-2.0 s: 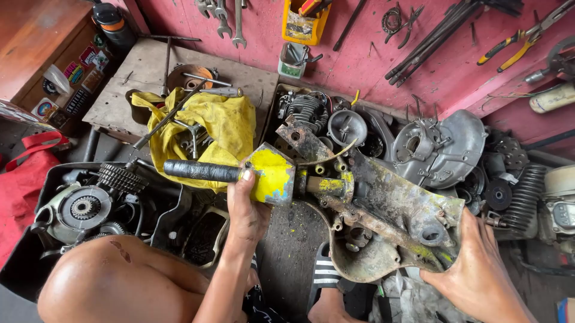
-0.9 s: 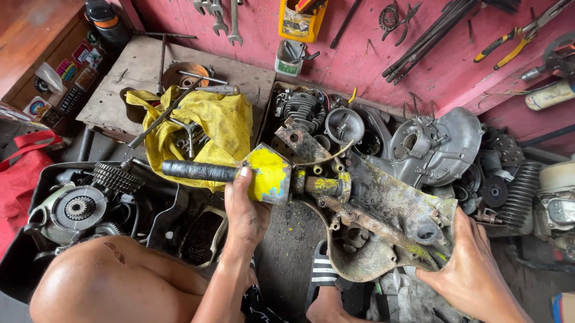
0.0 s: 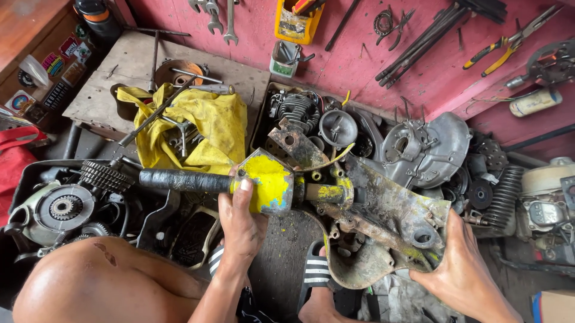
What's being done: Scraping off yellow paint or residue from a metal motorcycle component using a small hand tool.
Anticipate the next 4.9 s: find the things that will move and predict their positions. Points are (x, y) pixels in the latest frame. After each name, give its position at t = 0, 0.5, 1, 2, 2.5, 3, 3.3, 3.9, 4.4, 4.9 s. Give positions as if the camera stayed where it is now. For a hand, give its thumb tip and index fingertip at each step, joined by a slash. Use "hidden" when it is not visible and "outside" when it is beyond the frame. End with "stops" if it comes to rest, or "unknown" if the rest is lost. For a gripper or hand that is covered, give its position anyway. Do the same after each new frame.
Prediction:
yellow-painted metal scooter handlebar assembly: (350, 196) (350, 203) (355, 206) (341, 209) (339, 197) (312, 190) (313, 183) (333, 146) (309, 106) (280, 62)
left hand: (248, 181)/(246, 163) (246, 198)/(245, 176) (236, 196)/(241, 173) (227, 182)/(250, 171) (235, 172)/(252, 157) (206, 179)/(227, 164) (217, 175)/(213, 168) (226, 207)/(214, 98) (204, 107)/(265, 67) (188, 53)/(245, 31)
right hand: (407, 273)/(453, 207) (410, 276)/(445, 208) (404, 257)/(465, 210) (442, 243)/(530, 222) (419, 245)/(493, 197) (374, 221)/(422, 173) (355, 239)/(381, 196) (330, 204)/(350, 163) (434, 194)/(498, 69) (381, 164)/(448, 23)

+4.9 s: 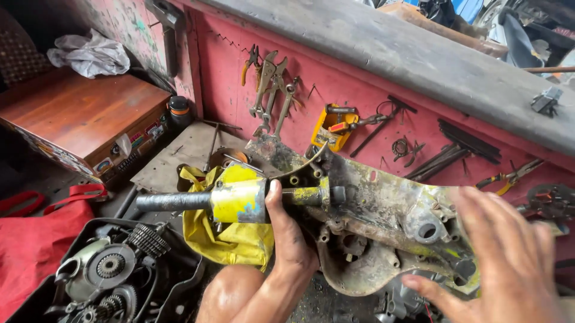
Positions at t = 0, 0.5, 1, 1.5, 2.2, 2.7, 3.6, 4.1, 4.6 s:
yellow-painted metal scooter handlebar assembly: (332, 196) (320, 192) (298, 172) (333, 124) (328, 154) (331, 158) (351, 172) (336, 169) (325, 171)
left hand: (273, 184)/(309, 169) (265, 182)/(303, 171) (238, 172)/(270, 157) (258, 114)/(314, 96) (251, 148)/(311, 121) (259, 150)/(312, 127) (282, 156)/(340, 136) (264, 159)/(320, 135) (252, 162)/(310, 141)
right hand: (405, 285)/(451, 196) (337, 242)/(358, 198) (347, 262)/(369, 213) (344, 217)/(362, 143) (337, 244)/(356, 171) (339, 244)/(364, 171) (378, 204)/(374, 160) (366, 228)/(369, 182) (333, 245)/(351, 187)

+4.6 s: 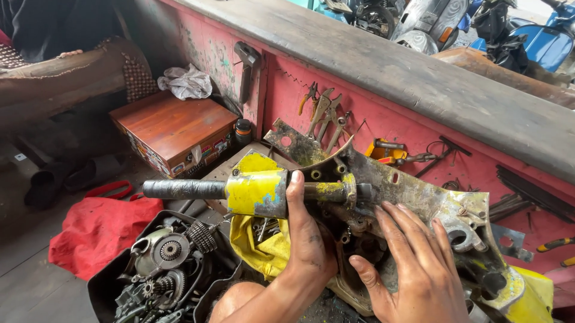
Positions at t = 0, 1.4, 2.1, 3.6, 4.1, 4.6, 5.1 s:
yellow-painted metal scooter handlebar assembly: (356, 192) (363, 196) (366, 198) (375, 206) (385, 215) (383, 212) (378, 209)
left hand: (296, 175)/(346, 165) (303, 177)/(351, 166) (306, 178)/(351, 171) (320, 186)/(363, 180) (332, 191)/(354, 189) (331, 190)/(356, 186) (324, 187)/(360, 182)
right hand: (356, 257)/(377, 209) (349, 256)/(377, 191) (341, 279)/(369, 211) (348, 263)/(388, 196) (361, 238)/(396, 205) (364, 257)/(394, 202) (356, 295)/(386, 216)

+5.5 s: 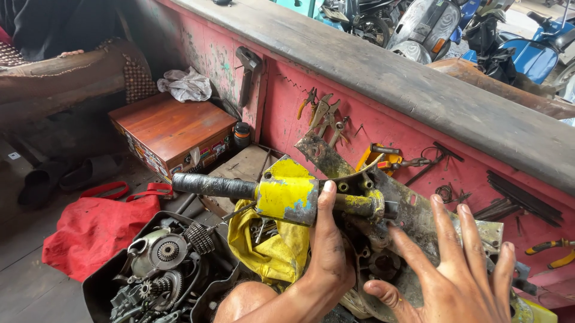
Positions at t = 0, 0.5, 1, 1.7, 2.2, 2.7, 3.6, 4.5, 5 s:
yellow-painted metal scooter handlebar assembly: (379, 207) (380, 208) (379, 206) (383, 207) (351, 196) (317, 204) (320, 203) (331, 205) (336, 204)
left hand: (327, 185)/(359, 184) (331, 185)/(354, 180) (329, 184)/(353, 182) (331, 184)/(352, 178) (288, 181)/(338, 168) (241, 194)/(301, 166) (246, 192)/(301, 170) (260, 191)/(313, 171) (266, 190)/(322, 174)
right hand: (367, 289)/(394, 227) (365, 269)/(400, 196) (360, 270)/(393, 198) (360, 274)/(399, 199) (356, 253)/(382, 191) (309, 274)/(337, 195) (307, 293)/(339, 210) (316, 295)/(348, 214) (326, 297)/(373, 211)

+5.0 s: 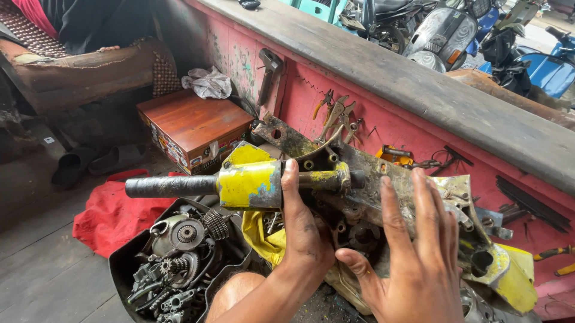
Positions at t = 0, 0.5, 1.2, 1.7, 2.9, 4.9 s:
yellow-painted metal scooter handlebar assembly: (349, 179) (354, 185) (358, 188) (360, 188) (362, 189) (349, 182)
left hand: (290, 163)/(338, 155) (298, 165)/(329, 158) (302, 168)/(344, 163) (304, 170)/(344, 165) (308, 169)/(336, 167) (298, 163)/(319, 167)
right hand: (337, 253)/(381, 181) (327, 241)/(362, 175) (357, 223)/(377, 181) (355, 257)/(367, 198) unknown

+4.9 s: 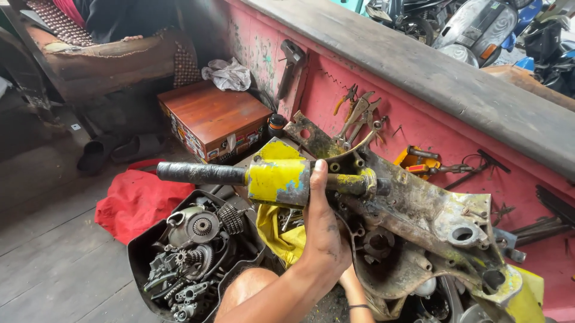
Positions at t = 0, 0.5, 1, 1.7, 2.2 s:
yellow-painted metal scooter handlebar assembly: (374, 186) (376, 184) (386, 189) (455, 250) (458, 276)
left hand: (320, 164)/(341, 168) (324, 162)/(342, 165) (337, 164)/(358, 168) (431, 213)/(426, 205) (458, 269)/(444, 260)

